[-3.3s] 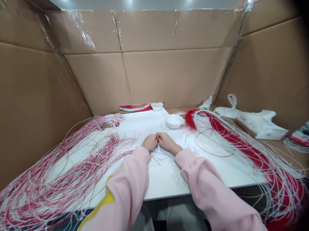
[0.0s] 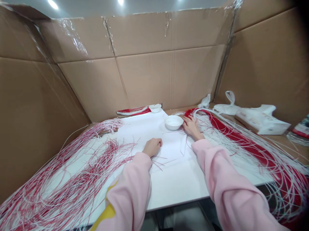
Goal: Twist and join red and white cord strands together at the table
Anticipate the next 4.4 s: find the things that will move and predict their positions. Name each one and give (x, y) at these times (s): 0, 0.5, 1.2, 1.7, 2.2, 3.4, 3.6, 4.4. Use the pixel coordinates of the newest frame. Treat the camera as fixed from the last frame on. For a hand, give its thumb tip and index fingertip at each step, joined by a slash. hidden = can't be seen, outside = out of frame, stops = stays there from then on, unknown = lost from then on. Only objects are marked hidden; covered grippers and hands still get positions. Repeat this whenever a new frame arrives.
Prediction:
single red cord strand: hidden hidden hidden hidden (184, 128) (169, 133) (168, 140) (176, 143)
left hand: (158, 144)/(161, 147) (158, 144)/(161, 147) (158, 143)/(163, 144) (159, 144)/(163, 145) (159, 145)/(163, 146) (153, 131)/(159, 131) (154, 133)/(155, 130) (156, 134)/(156, 132)
right hand: (185, 122)/(182, 118) (187, 122)/(186, 120) (178, 121)/(174, 120) (187, 124)/(187, 121) (185, 125)/(185, 123) (156, 140)/(153, 142) (150, 151)/(148, 155) (195, 125)/(194, 124)

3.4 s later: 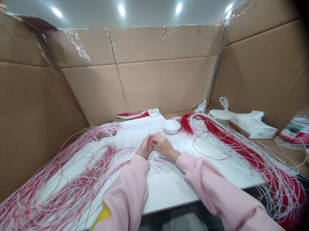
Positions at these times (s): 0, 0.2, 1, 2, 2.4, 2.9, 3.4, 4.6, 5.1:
single red cord strand: (167, 137) (166, 144) (173, 146) (173, 147) (173, 147) (173, 146) (173, 147) (174, 141) (175, 141)
single white cord strand: hidden hidden hidden hidden (190, 127) (190, 125) (196, 125) (184, 141) (185, 141)
left hand: (151, 134)/(157, 135) (152, 137)/(153, 134) (154, 138)/(154, 136) (154, 138)/(155, 136) (154, 138)/(155, 137) (154, 139)/(155, 136) (154, 138)/(156, 136) (158, 138)/(158, 142) (156, 138)/(156, 139)
right hand: (154, 143)/(151, 145) (148, 155)/(146, 158) (192, 129)/(191, 128) (189, 129)/(187, 126) (190, 127)/(189, 123) (190, 126)/(189, 124) (194, 127)/(194, 124) (155, 147)/(153, 149) (156, 145)/(154, 146)

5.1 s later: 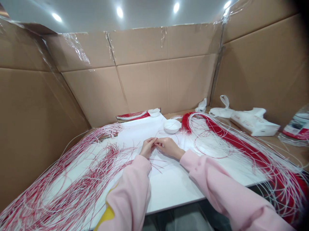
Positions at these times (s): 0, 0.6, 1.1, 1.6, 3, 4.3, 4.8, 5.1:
single red cord strand: (177, 141) (177, 140) (169, 151) (161, 136) (149, 153) (155, 151) (158, 150) (153, 143)
single white cord strand: (186, 140) (185, 140) (166, 137) (164, 132) (149, 152) (155, 146) (159, 144) (179, 119)
left hand: (158, 138)/(158, 139) (157, 137)/(158, 139) (161, 137)/(159, 142) (150, 133)/(144, 139) (76, 152)/(75, 154) (148, 137)/(155, 144) (152, 140)/(157, 145) (131, 137)/(133, 138)
right hand: (157, 145)/(156, 146) (158, 142)/(157, 144) (171, 127)/(167, 127) (190, 122)/(192, 124) (190, 118)/(189, 125) (160, 144)/(160, 151) (164, 135)/(159, 141) (174, 125)/(170, 130)

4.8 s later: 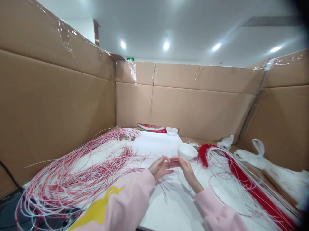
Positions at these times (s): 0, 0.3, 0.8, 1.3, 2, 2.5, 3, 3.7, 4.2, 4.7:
single red cord strand: (169, 168) (165, 160) (161, 163) (167, 170) (167, 171) (168, 171) (172, 165) (167, 161) (167, 161) (170, 166)
single white cord strand: (171, 163) (198, 147) (216, 167) (187, 160) (173, 167) (175, 171) (189, 173) (218, 180) (215, 179) (210, 175)
left hand: (166, 156)/(169, 163) (147, 146)/(149, 147) (137, 142)/(140, 142) (164, 154)/(172, 160) (164, 154)/(171, 158) (164, 154)/(172, 158) (155, 147)/(162, 148) (145, 144)/(150, 143) (144, 143)/(148, 145) (154, 147)/(157, 155)
right hand: (179, 157)/(172, 160) (191, 151)/(185, 154) (217, 156)/(232, 153) (175, 164)/(173, 161) (173, 164)/(173, 171) (175, 162)/(172, 171) (186, 162)/(190, 168) (231, 166)/(230, 167) (239, 168)/(238, 172) unknown

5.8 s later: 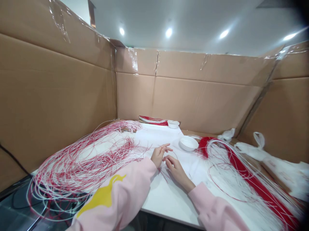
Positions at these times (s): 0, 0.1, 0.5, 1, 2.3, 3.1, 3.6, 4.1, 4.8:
single red cord strand: (176, 155) (175, 154) (173, 154) (166, 152) (183, 162) (154, 148) (145, 145) (144, 148) (147, 152)
single white cord strand: (165, 158) (166, 158) (164, 156) (164, 157) (185, 162) (155, 149) (145, 145) (144, 148) (146, 152)
left hand: (166, 146)/(171, 145) (165, 146)/(170, 144) (161, 141)/(160, 136) (162, 141)/(146, 133) (178, 166)/(174, 169) (149, 135)/(141, 140) (102, 131)/(92, 135) unknown
right hand: (166, 158)/(164, 163) (167, 158)/(166, 163) (167, 157)/(168, 166) (169, 156)/(166, 161) (197, 146)/(193, 147) (163, 152)/(160, 156) (176, 149)/(175, 151) (177, 150)/(175, 150) (157, 166)/(157, 166)

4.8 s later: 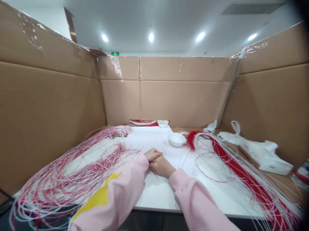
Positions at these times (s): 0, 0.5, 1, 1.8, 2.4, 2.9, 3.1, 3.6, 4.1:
single red cord strand: (138, 154) (143, 165) (150, 165) (147, 163) (147, 163) stops
single white cord strand: (137, 153) (143, 163) (147, 165) (143, 165) (141, 165) stops
left hand: (164, 153)/(162, 159) (147, 139)/(148, 140) (147, 147)/(149, 148) (141, 149)/(143, 151) stops
right hand: (149, 165)/(149, 166) (146, 167)/(146, 167) (175, 139)/(173, 137) (173, 138)/(175, 139) (159, 150)/(158, 150) (161, 149)/(160, 149) (161, 150)/(160, 149) (163, 148)/(163, 148) (164, 152)/(162, 153)

